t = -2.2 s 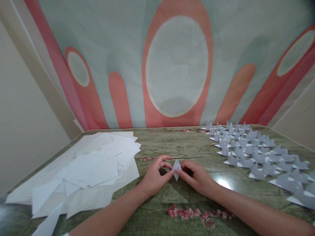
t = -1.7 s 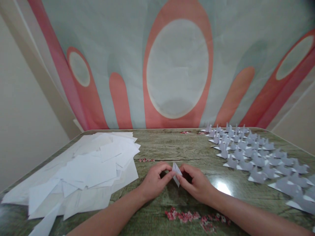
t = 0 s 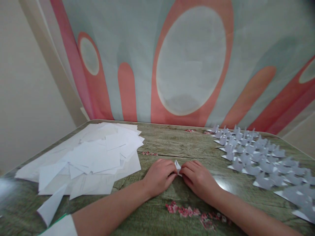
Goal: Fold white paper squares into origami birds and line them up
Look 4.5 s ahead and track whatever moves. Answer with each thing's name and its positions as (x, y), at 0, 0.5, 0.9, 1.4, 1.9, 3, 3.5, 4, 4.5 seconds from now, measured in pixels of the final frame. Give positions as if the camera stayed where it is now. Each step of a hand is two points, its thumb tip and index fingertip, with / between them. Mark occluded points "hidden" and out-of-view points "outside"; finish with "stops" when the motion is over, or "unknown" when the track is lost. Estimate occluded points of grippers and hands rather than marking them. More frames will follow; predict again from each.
left hand: (177, 176)/(178, 176) (176, 171)/(176, 173) (176, 170)/(175, 172) (175, 170)/(173, 170) (176, 171)/(177, 166) (175, 182)/(181, 171) (175, 180)/(180, 173) (173, 183)/(181, 175) (172, 182)/(179, 175)
right hand: (183, 174)/(181, 177) (183, 171)/(184, 175) (182, 170)/(183, 173) (182, 170)/(184, 172) (182, 170)/(184, 171) (184, 177)/(181, 175) (188, 177)/(183, 177) (189, 177)/(182, 175) (188, 175)/(181, 174)

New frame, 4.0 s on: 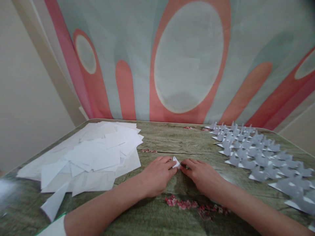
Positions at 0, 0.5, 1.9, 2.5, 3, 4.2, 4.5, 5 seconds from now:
folded white origami paper: (176, 163) (176, 164) (181, 174) (181, 174) (184, 178) (185, 181) stops
left hand: (172, 179)/(179, 170) (171, 177)/(177, 170) (180, 176)/(183, 168) (180, 176)/(182, 168) (184, 177)/(182, 180) (188, 177)/(184, 186) (188, 177)/(186, 185) (187, 176)/(187, 184)
right hand: (187, 172)/(180, 170) (186, 170)/(179, 170) (186, 176)/(184, 175) (185, 175)/(185, 178) (191, 171)/(187, 170) (191, 176)/(185, 173) (191, 176)/(186, 175) (191, 175)/(188, 176)

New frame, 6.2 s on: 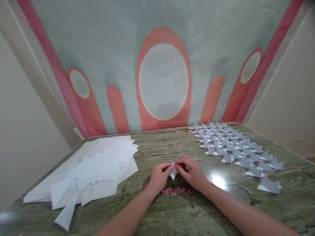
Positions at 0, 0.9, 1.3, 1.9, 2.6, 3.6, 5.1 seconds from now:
left hand: (175, 166)/(178, 165) (174, 165)/(175, 167) (172, 163)/(175, 164) (174, 165)/(176, 165) (174, 166)/(176, 166) (171, 171)/(173, 164) (172, 173)/(174, 165)

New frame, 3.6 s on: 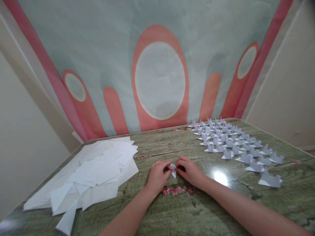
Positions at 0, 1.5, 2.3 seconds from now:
right hand: (176, 169)/(176, 170) (176, 171)/(175, 172) (175, 172)/(172, 166)

